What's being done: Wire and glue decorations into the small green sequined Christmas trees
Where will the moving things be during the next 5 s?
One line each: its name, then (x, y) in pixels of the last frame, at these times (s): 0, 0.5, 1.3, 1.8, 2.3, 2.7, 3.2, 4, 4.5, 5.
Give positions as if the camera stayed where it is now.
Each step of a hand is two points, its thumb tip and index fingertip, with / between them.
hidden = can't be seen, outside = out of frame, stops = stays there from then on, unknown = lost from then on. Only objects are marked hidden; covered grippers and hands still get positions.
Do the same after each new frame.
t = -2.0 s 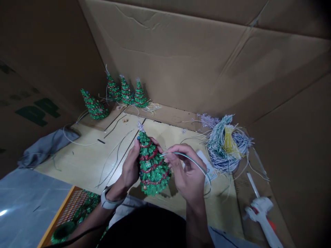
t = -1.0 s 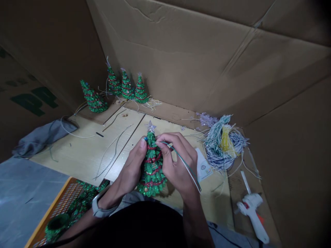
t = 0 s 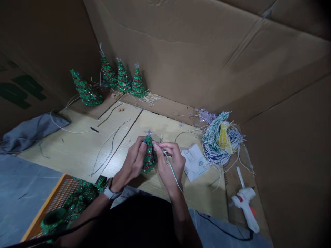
small green sequined Christmas tree with star: (149, 156) (147, 153) (147, 153) (146, 152) (145, 153) (146, 153) (145, 151) (146, 153) (137, 151) (138, 149)
thin pale green-white wire: (172, 169) (171, 166) (167, 177) (171, 182) (165, 172) (163, 173) (168, 178) (162, 181) (158, 183) (164, 183)
left hand: (146, 143)/(152, 142) (144, 145)/(150, 143) (144, 148)/(150, 144) (143, 147)/(150, 144) (143, 149)/(150, 146) (143, 150)/(150, 145) (143, 151)/(150, 146) (143, 151)/(150, 145) (143, 153)/(141, 147) (145, 152)/(145, 150)
right hand: (156, 148)/(157, 145) (151, 149)/(152, 150) (154, 158)/(148, 157) (152, 158)/(145, 159) (149, 155)/(144, 153) (146, 159)/(154, 156) (141, 157)/(152, 161) (154, 150)/(153, 162) (146, 148)/(150, 157) (148, 151)/(152, 163)

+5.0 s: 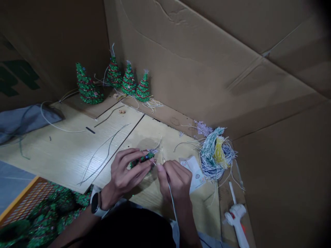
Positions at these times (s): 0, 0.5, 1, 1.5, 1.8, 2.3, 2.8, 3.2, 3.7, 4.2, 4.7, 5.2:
small green sequined Christmas tree with star: (143, 158) (143, 157) (143, 157) (144, 157) (144, 157) (144, 160) (142, 161) (144, 161) (145, 159) (146, 158) (160, 150) (160, 146)
thin pale green-white wire: (172, 200) (169, 202) (174, 194) (171, 185) (173, 180) (168, 172) (163, 172) (158, 170) (157, 165) (154, 161) (165, 167) (167, 177)
left hand: (148, 162)/(152, 161) (150, 162)/(153, 162) (150, 161)/(153, 160) (150, 160)/(152, 161) (150, 159)/(151, 160) (149, 160)/(149, 158) (148, 163)/(141, 151) (148, 163)/(143, 150) (151, 165)/(150, 149) (152, 164)/(150, 151) (172, 139)/(167, 136) unknown
right hand: (157, 163)/(158, 176) (157, 161)/(159, 173) (154, 163)/(159, 171) (156, 161)/(160, 173) (156, 161)/(159, 167) (159, 162)/(159, 163) (154, 163)/(154, 160) (155, 167)/(156, 166) (157, 166)/(156, 167) (154, 163)/(152, 162) (173, 116)/(172, 111) (171, 113)/(168, 111)

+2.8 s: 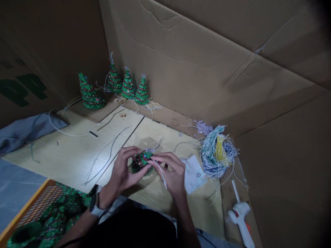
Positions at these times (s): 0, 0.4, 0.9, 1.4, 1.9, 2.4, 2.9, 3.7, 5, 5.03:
small green sequined Christmas tree with star: (142, 161) (143, 161) (144, 159) (146, 159) (157, 150) (157, 146) (157, 141) (165, 167) (160, 176) (160, 176)
thin pale green-white wire: (160, 170) (155, 168) (154, 163) (152, 160) (163, 166) (164, 175) (167, 163) hidden hidden hidden
left hand: (147, 163)/(140, 151) (147, 163)/(141, 150) (151, 164)/(149, 150) (151, 164)/(150, 152) (168, 139)/(165, 136) unknown
right hand: (152, 162)/(152, 159) (153, 166)/(153, 165) (155, 164)/(153, 165) (152, 162)/(150, 161) (167, 116)/(166, 112) (165, 113)/(163, 112) (161, 172)/(161, 166) (159, 184)/(155, 180) (163, 195)/(164, 165) (163, 195)/(164, 166)

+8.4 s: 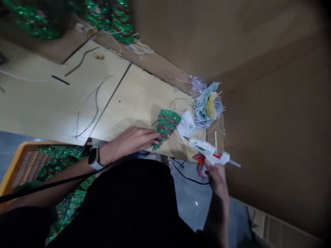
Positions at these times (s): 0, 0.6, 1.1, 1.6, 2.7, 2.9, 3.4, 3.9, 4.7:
small green sequined Christmas tree with star: (166, 125) (180, 118) (182, 116) stops
white hot glue gun: (209, 153) (198, 168) (190, 154) (187, 151) (183, 150) stops
left hand: (155, 142)/(161, 140) (183, 137)/(182, 133) (184, 132)/(183, 132) stops
right hand: (204, 159)/(195, 161) (198, 172)/(185, 169) (188, 156)/(177, 154) (184, 154)/(176, 151) (180, 154)/(173, 156) (180, 153)/(173, 156) (180, 153)/(173, 154) (178, 154)/(171, 156) (178, 155)/(170, 158)

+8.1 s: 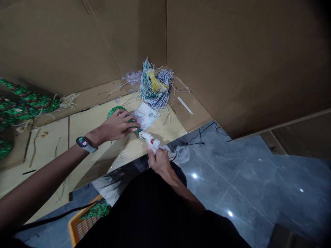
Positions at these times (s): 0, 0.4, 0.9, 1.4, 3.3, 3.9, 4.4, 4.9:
small green sequined Christmas tree with star: (123, 119) (123, 119) (124, 119) (123, 119) (44, 122) (42, 121) (37, 122) (41, 126)
thin pale green-white wire: hidden hidden hidden hidden (83, 134) (65, 133) (70, 139) (83, 142)
white hot glue gun: (152, 143) (151, 143) (172, 127) (183, 110) (167, 108) stops
left hand: (134, 129)/(140, 128) (135, 129)/(141, 128) (134, 130)/(141, 128) (132, 132)/(140, 128) outside/(18, 94) outside/(12, 94) outside unknown
right hand: (148, 148)/(149, 153) (147, 149)/(149, 149) (172, 134)/(173, 128) (186, 113)/(186, 106) (72, 109)/(70, 105) (76, 135)/(72, 135) (71, 137)/(75, 134) (80, 140)/(78, 142)

